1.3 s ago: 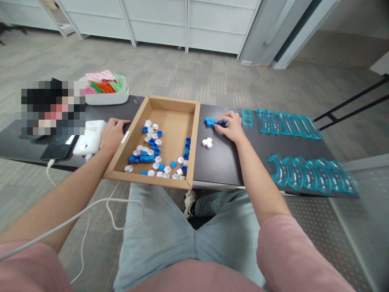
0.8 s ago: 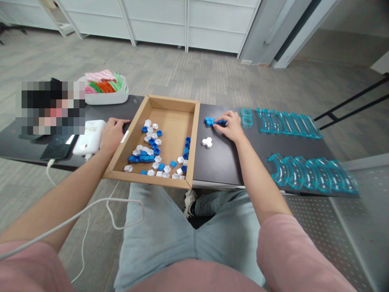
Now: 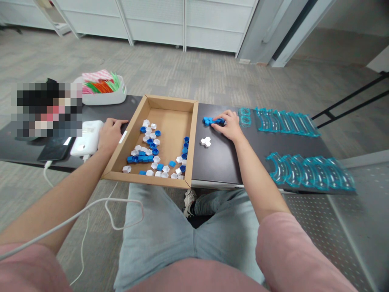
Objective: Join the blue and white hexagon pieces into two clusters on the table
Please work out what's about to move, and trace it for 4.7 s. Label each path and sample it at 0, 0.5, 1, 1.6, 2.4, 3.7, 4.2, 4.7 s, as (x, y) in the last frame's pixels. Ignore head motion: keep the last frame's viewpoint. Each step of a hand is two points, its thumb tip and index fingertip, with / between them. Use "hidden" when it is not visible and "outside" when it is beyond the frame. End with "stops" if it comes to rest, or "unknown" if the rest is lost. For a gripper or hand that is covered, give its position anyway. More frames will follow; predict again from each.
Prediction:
right hand: (212, 125)/(213, 121) (207, 123)/(207, 120) (207, 123)/(208, 120) (213, 122)/(213, 115) (222, 120)/(218, 116) (213, 125)/(212, 121) stops

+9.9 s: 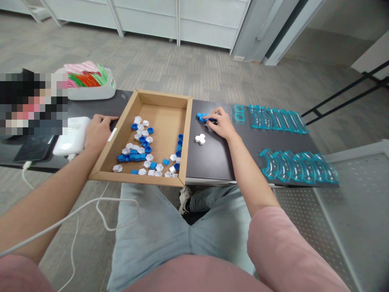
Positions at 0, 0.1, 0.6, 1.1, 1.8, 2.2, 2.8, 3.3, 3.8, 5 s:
right hand: (206, 122)/(202, 120) (207, 122)/(203, 117) (210, 120)/(207, 116) (210, 120)/(207, 115) (213, 121)/(212, 115) (212, 120)/(212, 116) (215, 121)/(213, 114) (216, 122)/(214, 113) (216, 121)/(213, 113) (216, 116)/(216, 106)

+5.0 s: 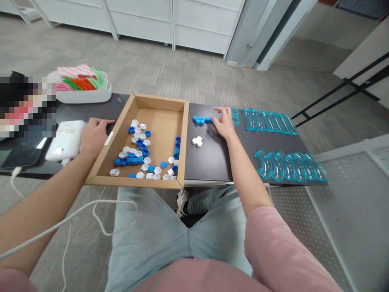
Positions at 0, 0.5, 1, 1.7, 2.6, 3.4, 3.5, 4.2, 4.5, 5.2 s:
blue hexagon piece: (148, 134) (148, 134) (160, 113) (209, 124) stops
right hand: (212, 118)/(212, 109) (162, 133)/(157, 130) (163, 118)/(161, 115) (206, 128)/(206, 124) (206, 129)/(206, 124) (205, 126)/(205, 124) (205, 126)/(205, 124) (206, 126)/(205, 123) (209, 124)/(207, 121) (163, 136)/(162, 136)

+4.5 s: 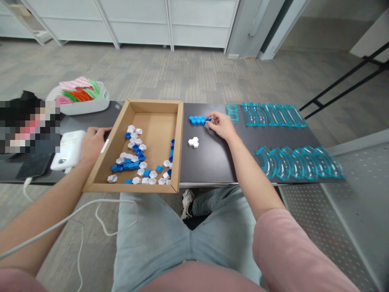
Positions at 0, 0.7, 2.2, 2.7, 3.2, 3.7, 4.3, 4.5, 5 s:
blue hexagon piece: (131, 166) (131, 166) (210, 125) (210, 124) stops
right hand: (206, 123)/(205, 120) (157, 140)/(156, 139) (209, 127)/(212, 125) (208, 127)/(210, 125) stops

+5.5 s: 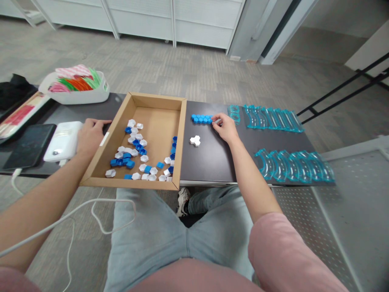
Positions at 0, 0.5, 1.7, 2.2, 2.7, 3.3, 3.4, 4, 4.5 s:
blue hexagon piece: (139, 147) (139, 147) (139, 147) (139, 147) (139, 147) (201, 120) (199, 123) stops
left hand: (111, 130)/(107, 122) (110, 132)/(108, 122) (112, 131)/(110, 123) (118, 130)/(115, 122) (118, 130)/(115, 122) (113, 130)/(110, 122) (111, 131)/(109, 122) stops
right hand: (213, 124)/(211, 121) (212, 124)/(211, 120) (216, 123)/(216, 115) (157, 139)/(157, 139) (148, 149)/(141, 149) (201, 122)/(203, 120) (198, 127)/(199, 126) (197, 127)/(197, 125) (197, 126)/(196, 124)

